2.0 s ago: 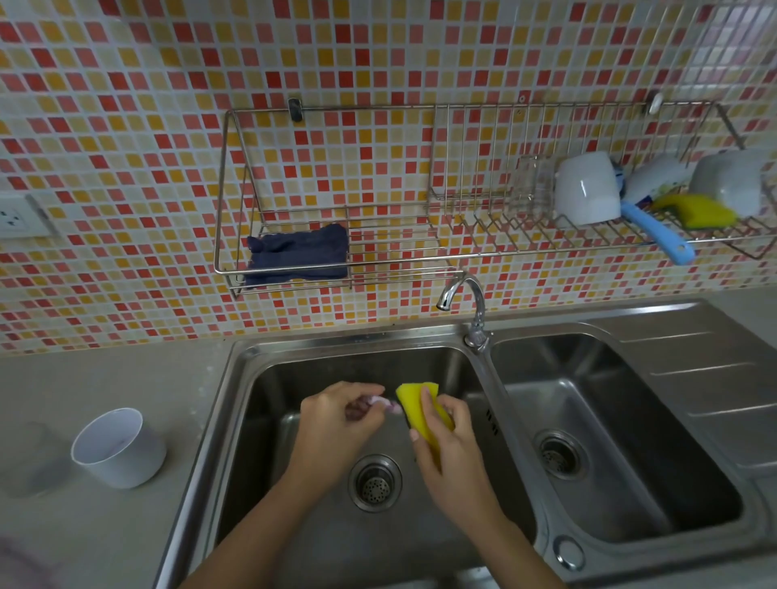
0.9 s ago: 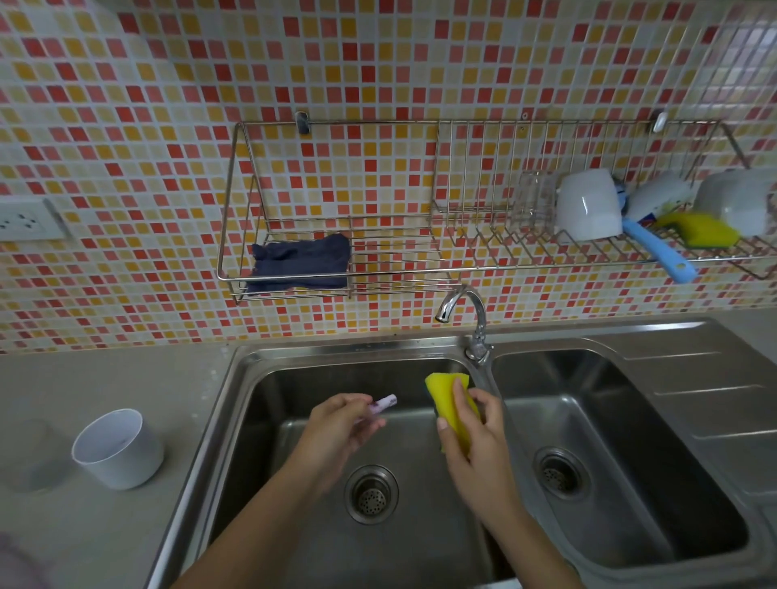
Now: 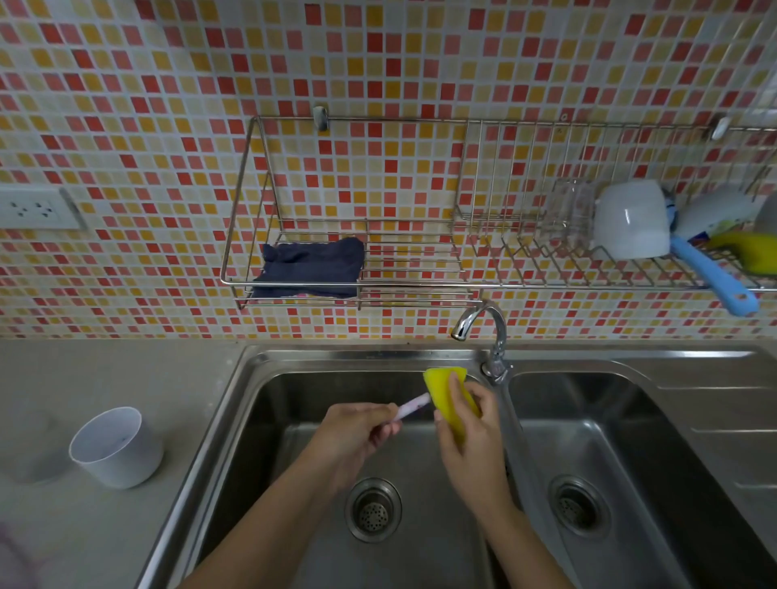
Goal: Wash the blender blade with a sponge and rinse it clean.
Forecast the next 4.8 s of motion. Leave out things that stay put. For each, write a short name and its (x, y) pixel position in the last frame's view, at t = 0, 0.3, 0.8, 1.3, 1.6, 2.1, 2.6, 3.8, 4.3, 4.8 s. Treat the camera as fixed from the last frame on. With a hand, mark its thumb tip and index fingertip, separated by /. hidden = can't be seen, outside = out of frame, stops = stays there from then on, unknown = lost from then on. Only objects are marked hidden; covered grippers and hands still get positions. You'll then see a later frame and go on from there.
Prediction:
yellow sponge: (449, 395) (472, 402) (466, 393) (464, 381) (456, 390) (473, 383) (464, 379) (471, 378) (482, 390) (484, 373)
white blender blade shaft: (412, 406) (412, 395) (392, 396) (425, 384) (436, 390) (450, 382) (440, 380) (448, 372) stops
left hand: (394, 409)/(404, 413) (392, 400)/(400, 402) (382, 399)/(391, 393) (416, 393)/(423, 393) (437, 391)/(440, 391) (440, 384)/(450, 387) (436, 374)/(450, 382) (452, 366)/(452, 364) (459, 359)/(459, 360) (449, 371)/(444, 373)
right hand: (433, 419)/(444, 368) (457, 420)/(490, 368) (461, 410)/(482, 358) (455, 395)/(472, 356) (455, 405)/(461, 367) (468, 396)/(478, 360) (464, 395)/(473, 356) (468, 390)/(485, 355) (478, 405)/(494, 369) (478, 387)/(495, 351)

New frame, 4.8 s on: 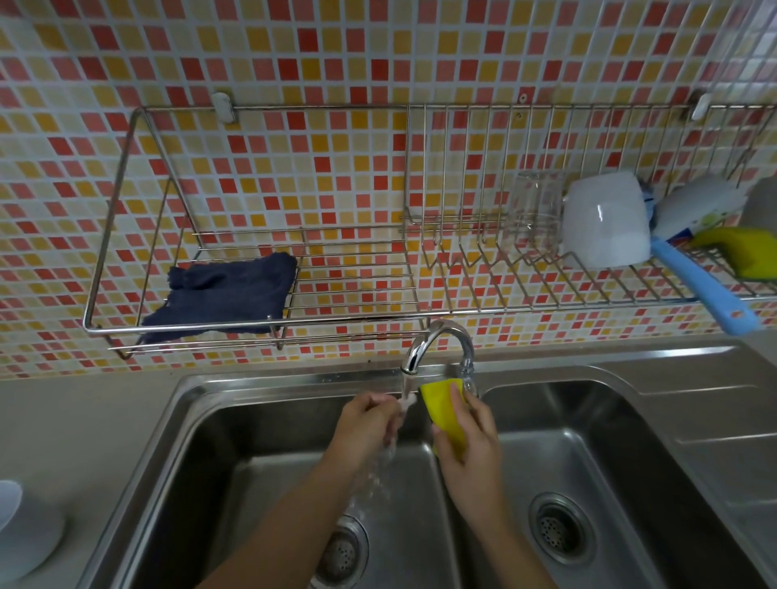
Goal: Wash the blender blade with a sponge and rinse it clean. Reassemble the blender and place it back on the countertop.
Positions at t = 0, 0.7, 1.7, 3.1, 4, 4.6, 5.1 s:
yellow sponge: (443, 408) (428, 407) (444, 414) (334, 279) (345, 275) stops
white blender blade shaft: (406, 402) (400, 413) (351, 428) (212, 507) outside outside outside
white blender body: (27, 530) (27, 530) (27, 530) (27, 530) (27, 530) (5, 535) (17, 530)
left hand: (403, 407)/(398, 410) (394, 408)/(403, 420) (353, 412)/(360, 418) (211, 478)/(222, 478) outside outside outside
right hand: (437, 426)/(455, 380) (418, 427)/(434, 380) (436, 410)/(440, 385) (319, 271)/(339, 255) outside/(68, 520) outside outside/(1, 506)

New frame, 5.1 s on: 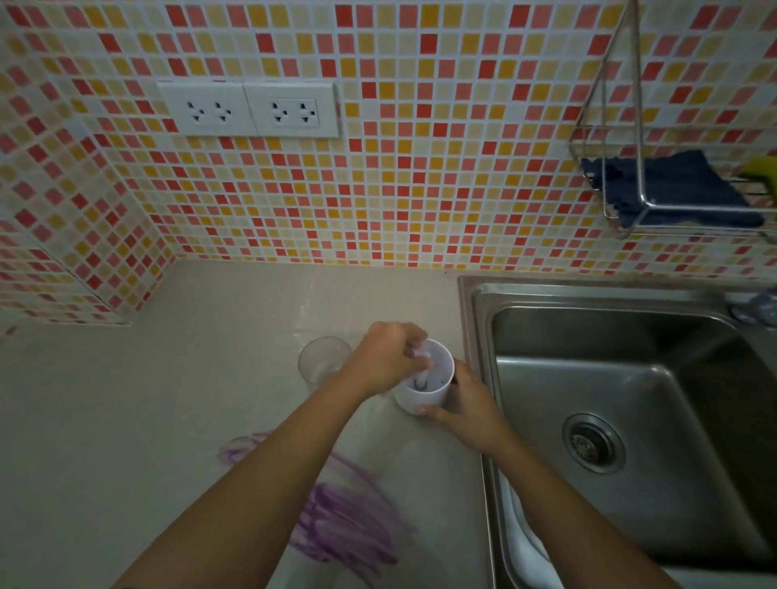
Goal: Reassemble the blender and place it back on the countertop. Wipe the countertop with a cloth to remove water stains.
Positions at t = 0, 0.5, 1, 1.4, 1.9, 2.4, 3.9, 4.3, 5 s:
white blender body: (425, 378) (424, 368) (375, 345) (329, 344) (325, 344) (324, 357) (325, 350) stops
clear blender cup: (324, 363) (329, 371) (325, 369) (312, 381) (318, 388) (326, 402) hidden hidden hidden
dark blue cloth: (670, 191) (670, 191) (670, 191) (670, 191) (670, 191) (670, 191) (669, 189) (662, 189) (765, 194)
left hand: (420, 347)/(418, 327) (350, 400)/(316, 339) (341, 398)/(315, 351) (338, 398)/(313, 351) (341, 399)/(316, 349) (276, 393)/(271, 352) (716, 214)/(684, 197) (685, 199)/(669, 210) outside
right hand: (416, 409)/(432, 356) (407, 410)/(437, 361) (377, 383)/(376, 303) (305, 339)/(325, 308) (319, 349)/(330, 301) (318, 368)/(327, 319) outside/(763, 171) outside/(766, 170) outside

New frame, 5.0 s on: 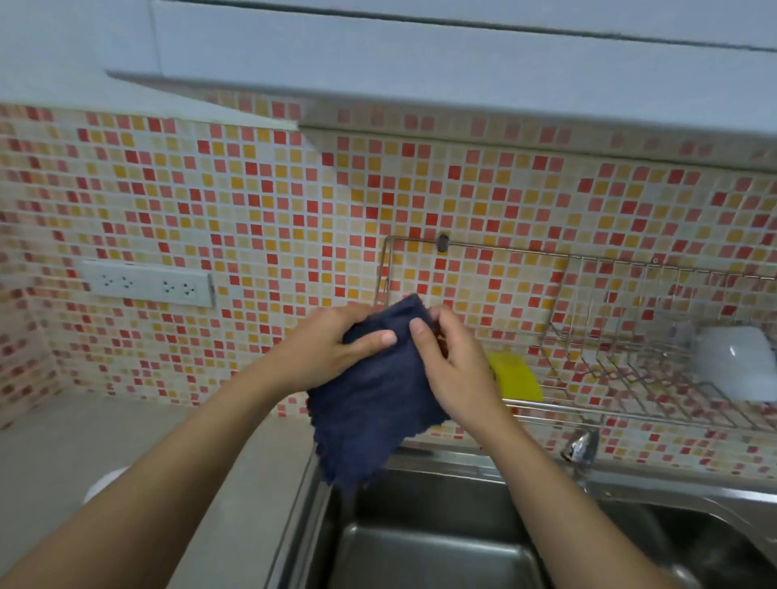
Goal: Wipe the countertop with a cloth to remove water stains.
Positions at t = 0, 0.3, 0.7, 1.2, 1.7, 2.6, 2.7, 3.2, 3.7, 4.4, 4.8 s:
white blender body: (104, 485) (104, 485) (104, 485) (104, 485) (104, 485) (88, 521) (89, 516) (203, 470) (230, 472) (164, 488) (162, 493)
dark blue cloth: (374, 389) (197, 497) outside outside outside outside (10, 549) (105, 504) (78, 524) (4, 541) outside
left hand: (386, 327)/(380, 342) (183, 451)/(164, 473) outside outside outside (20, 513)/(13, 492) (34, 535)/(40, 505) (136, 495)/(138, 468) (102, 517)/(116, 487) (39, 525)/(57, 493) outside/(2, 570)
right hand: (404, 322)/(401, 333) (213, 437)/(217, 439) outside outside outside (56, 580)/(129, 499) (63, 573)/(125, 498) (177, 518)/(235, 458) (205, 512)/(265, 456) (147, 537)/(191, 477) (144, 548)/(203, 473)

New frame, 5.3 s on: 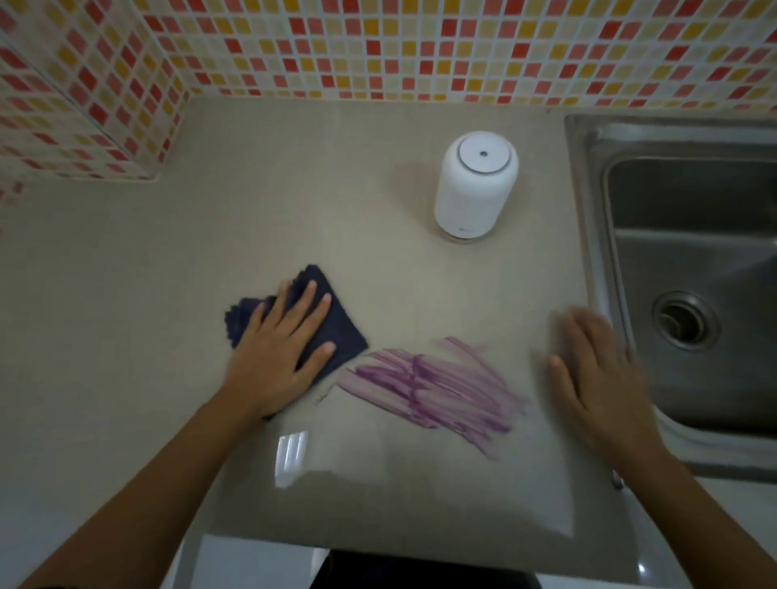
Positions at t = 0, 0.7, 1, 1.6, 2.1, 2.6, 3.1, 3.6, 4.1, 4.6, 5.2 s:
dark blue cloth: (297, 330) (302, 469) (371, 356) (479, 366) (503, 378) (439, 382) (361, 385) (320, 441) (411, 481) (286, 548) (327, 480)
left hand: (331, 346)/(324, 299) (335, 446)/(282, 420) (405, 334)/(349, 324) (532, 373)/(490, 326) (557, 415)/(516, 356) (487, 384)/(441, 340) (409, 374)/(371, 342) (348, 426)/(312, 394) (464, 481)/(434, 434) (316, 577)/(307, 519) (338, 502)/(341, 459)
right hand: (555, 359)/(568, 317) (567, 374)/(577, 328) (570, 373)/(577, 325) (592, 363)/(577, 323) (625, 453)/(610, 396) (615, 452)/(607, 393) (615, 454)/(607, 395) (622, 455)/(615, 393) (626, 462)/(616, 394) (485, 498)/(488, 430) (404, 470)/(428, 404)

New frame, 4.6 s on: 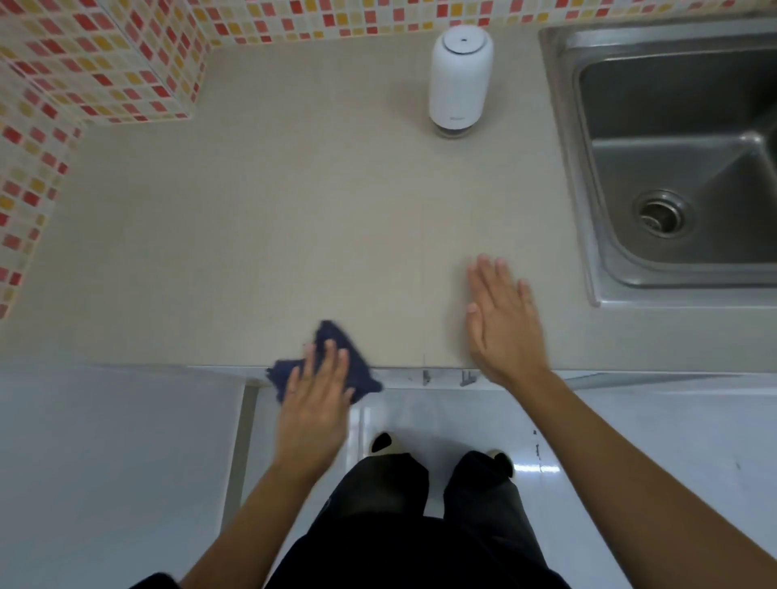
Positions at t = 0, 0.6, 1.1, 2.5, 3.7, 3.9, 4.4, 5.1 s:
dark blue cloth: (323, 366) (351, 318) (308, 263) (362, 296) (432, 263) (478, 237) (729, 123) outside
left hand: (349, 381)/(338, 351) (361, 326)/(361, 308) (324, 279)/(319, 257) (374, 275)/(366, 260) (457, 266)/(443, 258) (514, 237)/(495, 226) (749, 104)/(713, 82) outside
right hand: (476, 304)/(477, 265) (411, 292)/(428, 253) (420, 304)/(436, 266) (567, 259)/(581, 227) (566, 263)/(574, 231) (601, 250)/(603, 215) outside/(752, 89) outside

